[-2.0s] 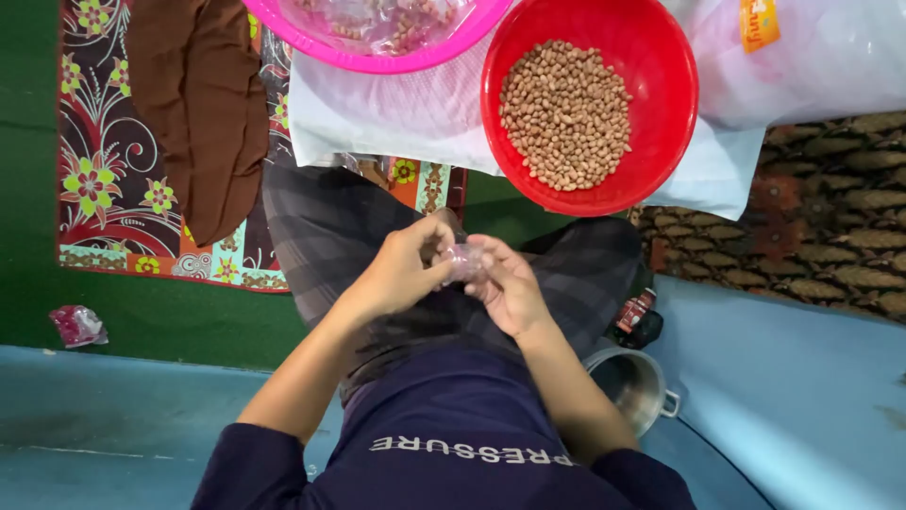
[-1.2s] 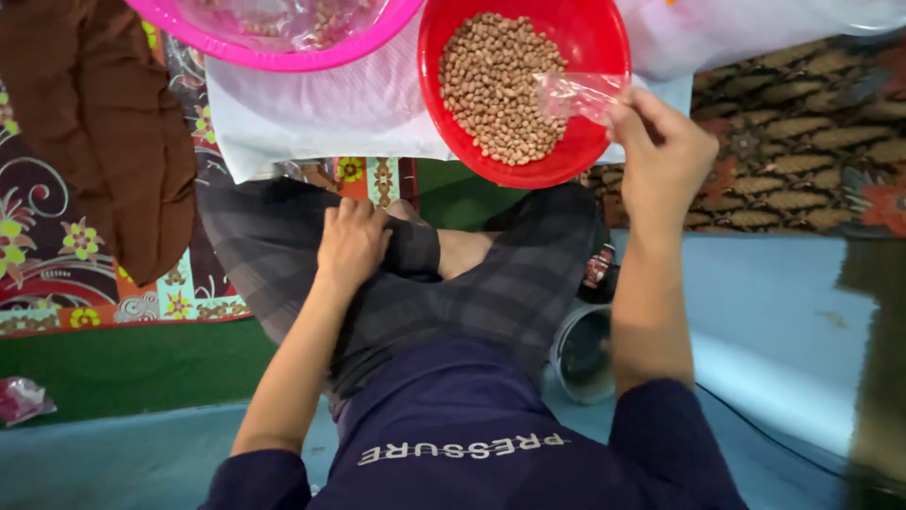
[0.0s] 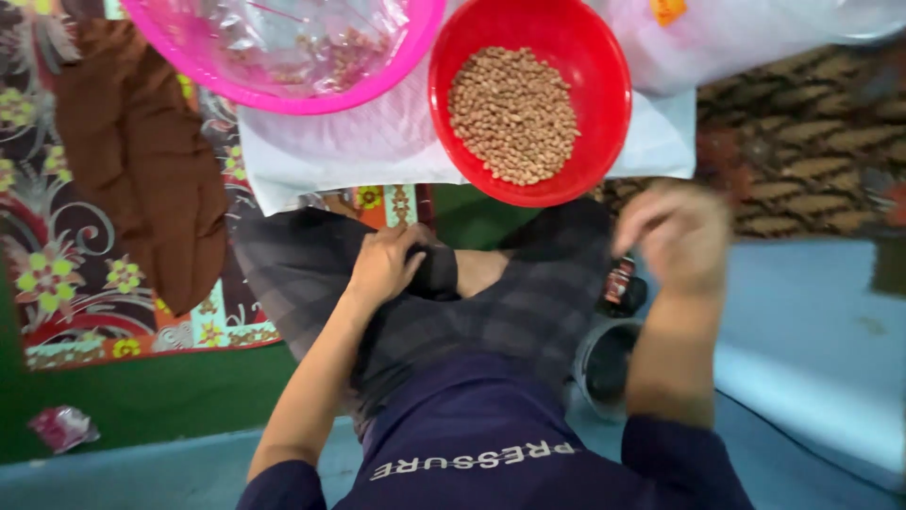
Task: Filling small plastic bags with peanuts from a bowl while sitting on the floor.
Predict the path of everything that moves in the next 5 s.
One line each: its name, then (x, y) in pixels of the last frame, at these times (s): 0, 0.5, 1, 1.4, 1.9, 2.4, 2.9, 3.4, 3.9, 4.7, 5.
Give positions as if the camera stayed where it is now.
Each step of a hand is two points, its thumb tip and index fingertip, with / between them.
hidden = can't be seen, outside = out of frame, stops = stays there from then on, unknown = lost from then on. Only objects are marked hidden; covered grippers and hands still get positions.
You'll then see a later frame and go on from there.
small clear zip bag: hidden hidden hidden hidden hidden hidden (487, 231) (513, 278) hidden hidden hidden
left hand: (424, 256)/(423, 244) (369, 28)/(352, 10) (341, 30)/(342, 35) (325, 0)/(321, 4) (349, 4)/(322, 17) outside (488, 268)/(476, 253) (459, 254)/(453, 244) (451, 255)/(455, 251) (470, 281)/(463, 281) (452, 268)/(448, 276)
right hand: (671, 227)/(632, 229) (493, 294)/(481, 279) (495, 291)/(484, 276) (496, 286)/(485, 270) (487, 289)/(475, 273) (485, 286)/(473, 274) (484, 241)/(481, 238) (510, 257)/(525, 246) (466, 270)/(470, 259) (470, 267)/(468, 269) (466, 272)/(473, 276)

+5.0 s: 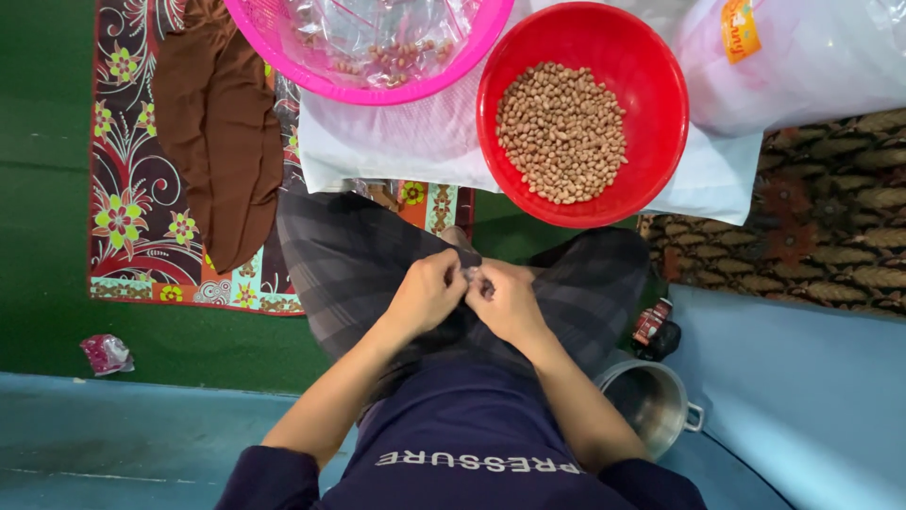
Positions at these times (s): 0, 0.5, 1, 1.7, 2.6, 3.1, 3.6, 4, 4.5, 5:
small clear zip bag: (469, 275) (471, 275) (556, 232) (649, 136) hidden hidden hidden hidden hidden hidden
small clear zip bag: hidden (511, 324) (594, 304) hidden (508, 293) (465, 274) (447, 285) (436, 287) (450, 270) (458, 281)
left hand: (458, 274)/(453, 281) (466, 273)/(455, 267) (460, 243)/(453, 239) (455, 265)/(455, 251) (473, 315)/(475, 284) (464, 279)/(457, 272) (453, 282)/(439, 264) (439, 279)/(423, 277) (437, 262)/(434, 262) (461, 283)/(457, 278)
right hand: (470, 280)/(475, 286) (492, 271)/(483, 250) (606, 241)/(600, 231) (698, 137)/(707, 122) (523, 284)/(503, 243) (460, 275)/(464, 235) (450, 273)/(452, 257) (435, 276)/(440, 268) (464, 264)/(463, 260) (465, 278)/(466, 269)

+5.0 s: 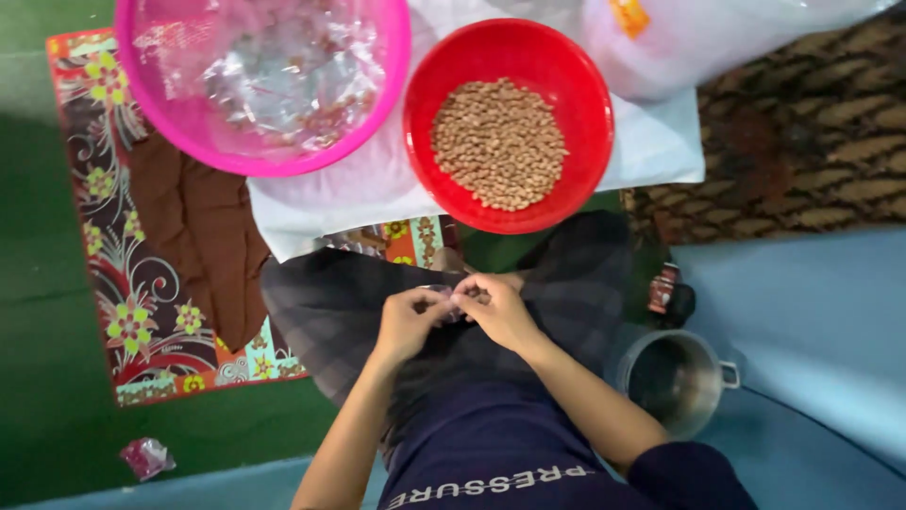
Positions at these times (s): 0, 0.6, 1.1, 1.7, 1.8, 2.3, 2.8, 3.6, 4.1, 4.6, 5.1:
small clear zip bag: (450, 305) (444, 295) (449, 309) (455, 283) (455, 283) (451, 289) (445, 282) (551, 193) (576, 136) hidden hidden
left hand: (453, 306)/(449, 302) (452, 310)/(452, 305) (449, 301)/(451, 310) (448, 303)/(446, 309) (449, 298)/(449, 305) (444, 300)/(437, 308) (438, 299)/(437, 295) (429, 278)/(421, 273) (440, 285)/(435, 277) (440, 286)/(436, 277) (340, 176)/(328, 166)
right hand: (456, 300)/(455, 291) (452, 297)/(452, 288) (456, 302)/(456, 302) (452, 290)/(460, 302) (452, 292)/(454, 302) (460, 294)/(476, 310) (448, 293)/(459, 273) (611, 202)/(606, 191) (623, 125)/(625, 110) unknown

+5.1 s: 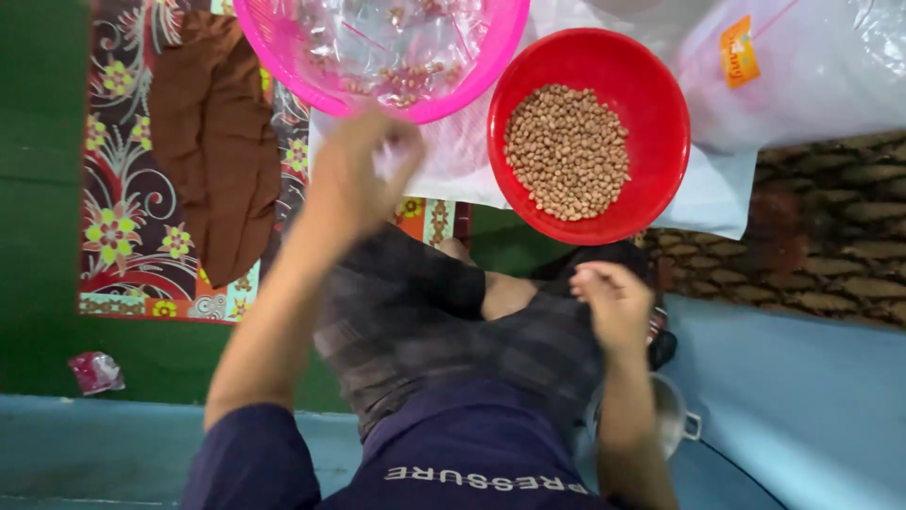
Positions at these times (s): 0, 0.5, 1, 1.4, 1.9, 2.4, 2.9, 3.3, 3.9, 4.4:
small clear zip bag: hidden hidden (358, 48) (461, 216) (490, 268) (487, 272) (474, 276) (462, 269) (474, 287) (475, 293)
left hand: (424, 146)/(418, 133) (371, 52)/(364, 45) (347, 30)/(346, 27) (438, 186)/(439, 189) (461, 277)/(464, 276) (462, 274)/(464, 271) (460, 284)/(458, 277) (469, 292)/(467, 286) (478, 299)/(475, 307) (473, 302)/(466, 296)
right hand: (586, 275)/(584, 268) (503, 307)/(494, 304) (517, 288)/(509, 288) (486, 312)/(499, 245) (509, 272)/(510, 265) (506, 275)/(507, 266) (497, 276)/(498, 265) (478, 293)/(488, 284) (485, 297)/(482, 302) (478, 305)/(491, 315)

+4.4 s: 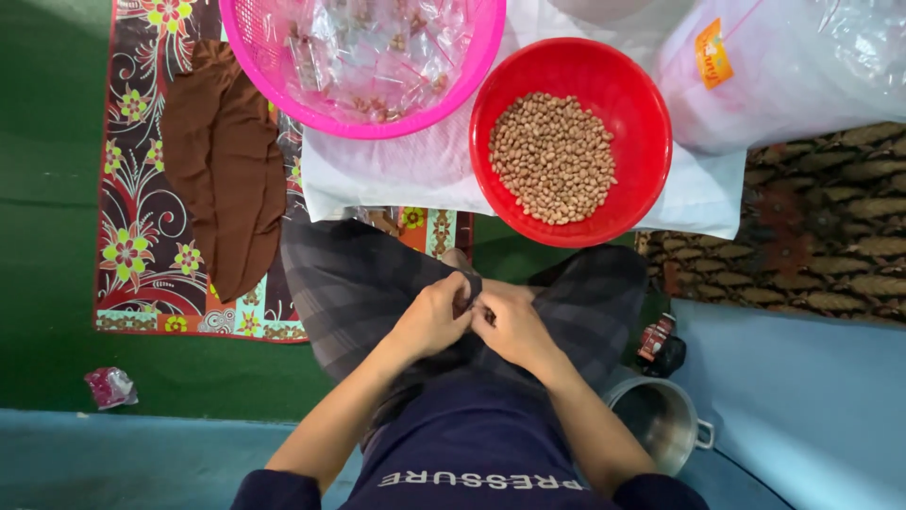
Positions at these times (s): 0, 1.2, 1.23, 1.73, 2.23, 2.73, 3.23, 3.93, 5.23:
small clear zip bag: (471, 300) (612, 191) (616, 182) (612, 157) hidden hidden hidden hidden hidden
left hand: (470, 309)/(462, 303) (447, 279)/(441, 268) (451, 282)/(446, 269) (454, 282)/(450, 266) (452, 284)/(448, 268) (448, 236)/(444, 228) (372, 82)/(367, 87) (497, 326)/(474, 312) (467, 310)/(467, 307)
right hand: (474, 312)/(487, 321) (659, 212)/(664, 202) (659, 198)/(664, 190) (644, 152)/(652, 138) outside (569, 312)/(567, 305) (517, 339)/(511, 320) (506, 286)/(502, 282) (517, 278)/(520, 302)

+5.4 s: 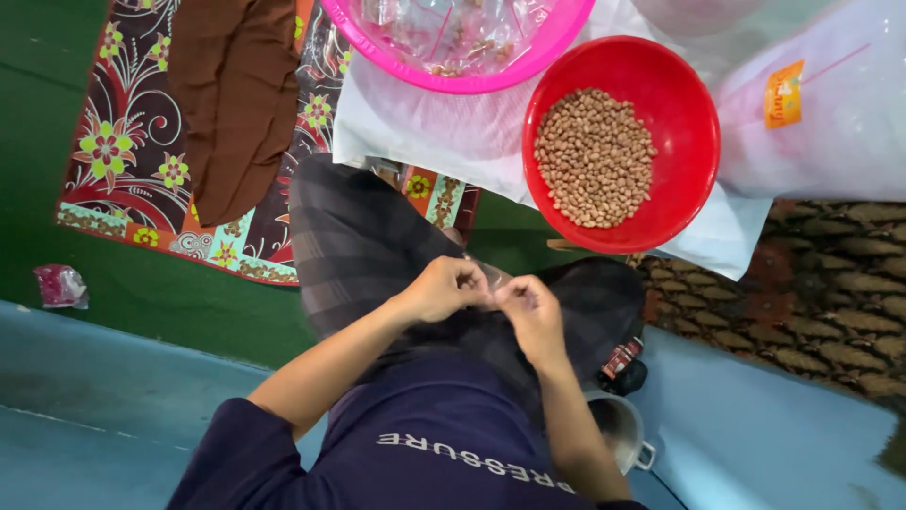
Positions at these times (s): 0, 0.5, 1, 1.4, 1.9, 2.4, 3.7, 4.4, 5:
small clear zip bag: (490, 280) (489, 295) (491, 287) (492, 280) (496, 291) (674, 193) hidden hidden hidden
small clear zip bag: hidden hidden hidden hidden hidden (698, 294) hidden (480, 261) (480, 262)
left hand: (485, 302)/(482, 297) (491, 312)/(485, 315) (482, 304)/(486, 289) (481, 281)/(483, 277) (474, 292)/(472, 282) (468, 266)/(466, 257) (468, 265)/(465, 258) (478, 275)/(474, 268) (465, 263)/(465, 257)
right hand: (498, 294)/(502, 296) (498, 307)/(501, 311) (495, 304)/(510, 313) (511, 283)/(501, 295) (517, 291)/(519, 290) (732, 223)/(722, 210) (626, 258)/(617, 252) (476, 256)/(474, 268) (491, 271)/(503, 264)

